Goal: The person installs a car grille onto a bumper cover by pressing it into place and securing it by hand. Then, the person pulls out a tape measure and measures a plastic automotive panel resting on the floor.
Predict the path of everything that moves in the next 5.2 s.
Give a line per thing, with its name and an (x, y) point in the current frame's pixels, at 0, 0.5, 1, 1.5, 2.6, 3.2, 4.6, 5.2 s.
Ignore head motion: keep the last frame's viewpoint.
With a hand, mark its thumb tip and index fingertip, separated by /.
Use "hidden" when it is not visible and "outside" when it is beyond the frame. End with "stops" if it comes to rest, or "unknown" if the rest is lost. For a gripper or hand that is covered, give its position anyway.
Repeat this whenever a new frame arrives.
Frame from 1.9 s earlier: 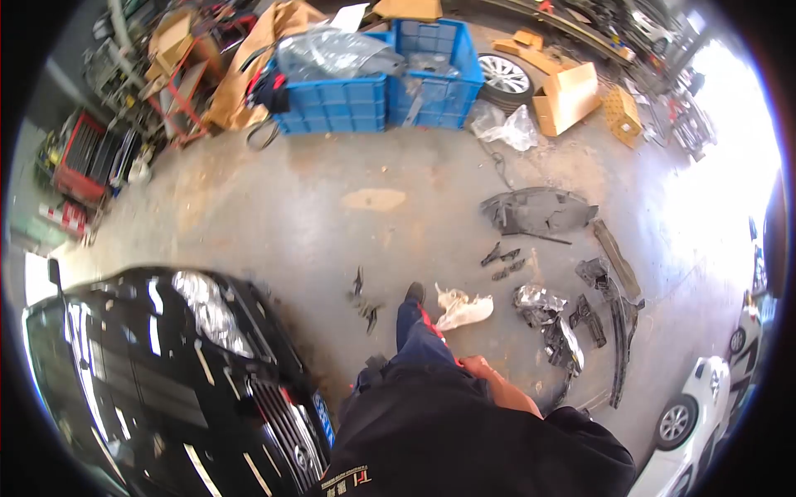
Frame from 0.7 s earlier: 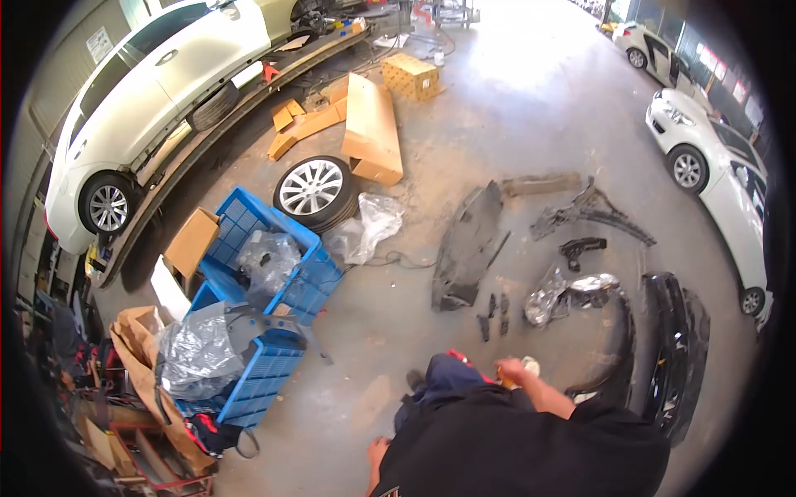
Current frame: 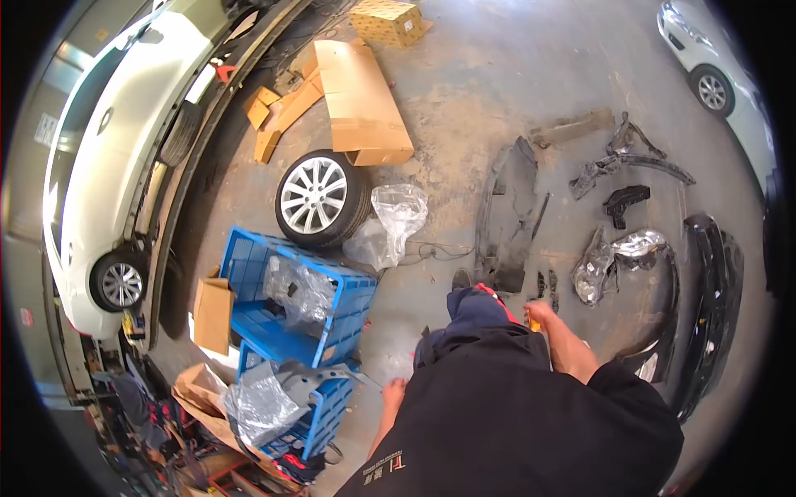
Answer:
yellow tape measure: (534, 323) (474, 306) (416, 288) hidden (416, 215) (385, 173) (457, 180) (465, 178)
long flat brown cardboard box: (363, 102) (363, 102) (392, 84) (362, 74) (361, 74) (363, 83) (367, 108) (367, 108)
left hand: (402, 378)/(404, 382) (420, 242)/(417, 244) (452, 143)/(450, 146) (379, 123)/(375, 129) (370, 118)/(368, 125) (354, 115)/(351, 122) (297, 180)/(291, 181) (324, 177)/(319, 177)
right hand: (523, 307)/(523, 309) (536, 291)/(532, 293) (432, 279)/(432, 282) (460, 192)/(457, 197) (427, 206)/(424, 210) (396, 166)/(393, 172) (454, 179)/(459, 182) (460, 172)/(467, 175)

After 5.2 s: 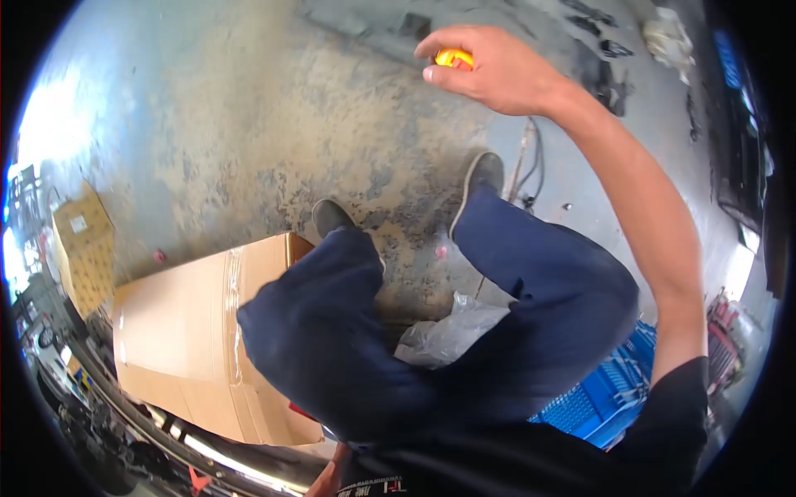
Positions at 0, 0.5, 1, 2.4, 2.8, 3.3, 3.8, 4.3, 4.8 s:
yellow tape measure: (454, 60) (547, 165) (529, 212) (607, 245) (575, 228) (560, 212) (543, 195) (489, 197) (470, 181)
left hand: (364, 426)/(363, 429) (321, 490)/(311, 470) (531, 259)/(496, 142) (609, 237)/(587, 189) (552, 184)/(529, 156) unknown
right hand: (425, 74)/(427, 53) (568, 98)/(512, 102) (583, 155)/(531, 175) (673, 231)/(667, 187) (709, 174)/(704, 143) unknown

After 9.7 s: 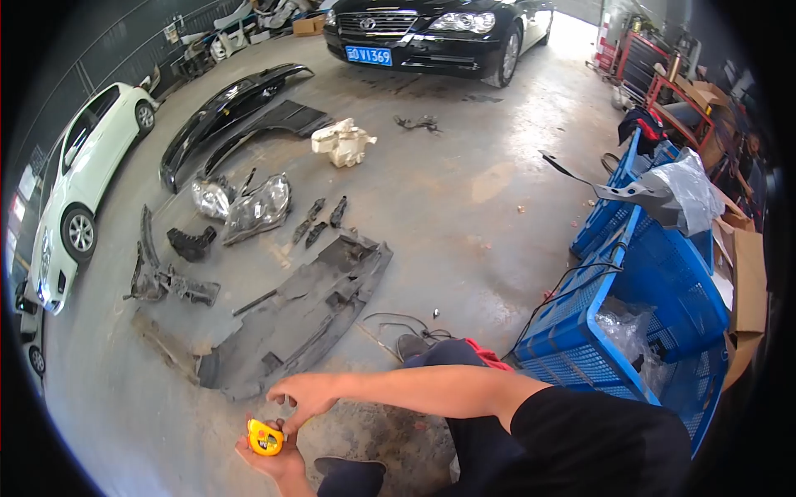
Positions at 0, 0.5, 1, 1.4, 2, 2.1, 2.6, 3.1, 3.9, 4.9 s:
yellow tape measure: (264, 437) (285, 431) stops
left hand: (238, 437)/(248, 414) (257, 429)/(276, 413) stops
right hand: (298, 435)/(272, 400) (300, 455)/(270, 427) (295, 454)/(271, 422) (295, 451)/(277, 421) (297, 450)/(280, 410) stops

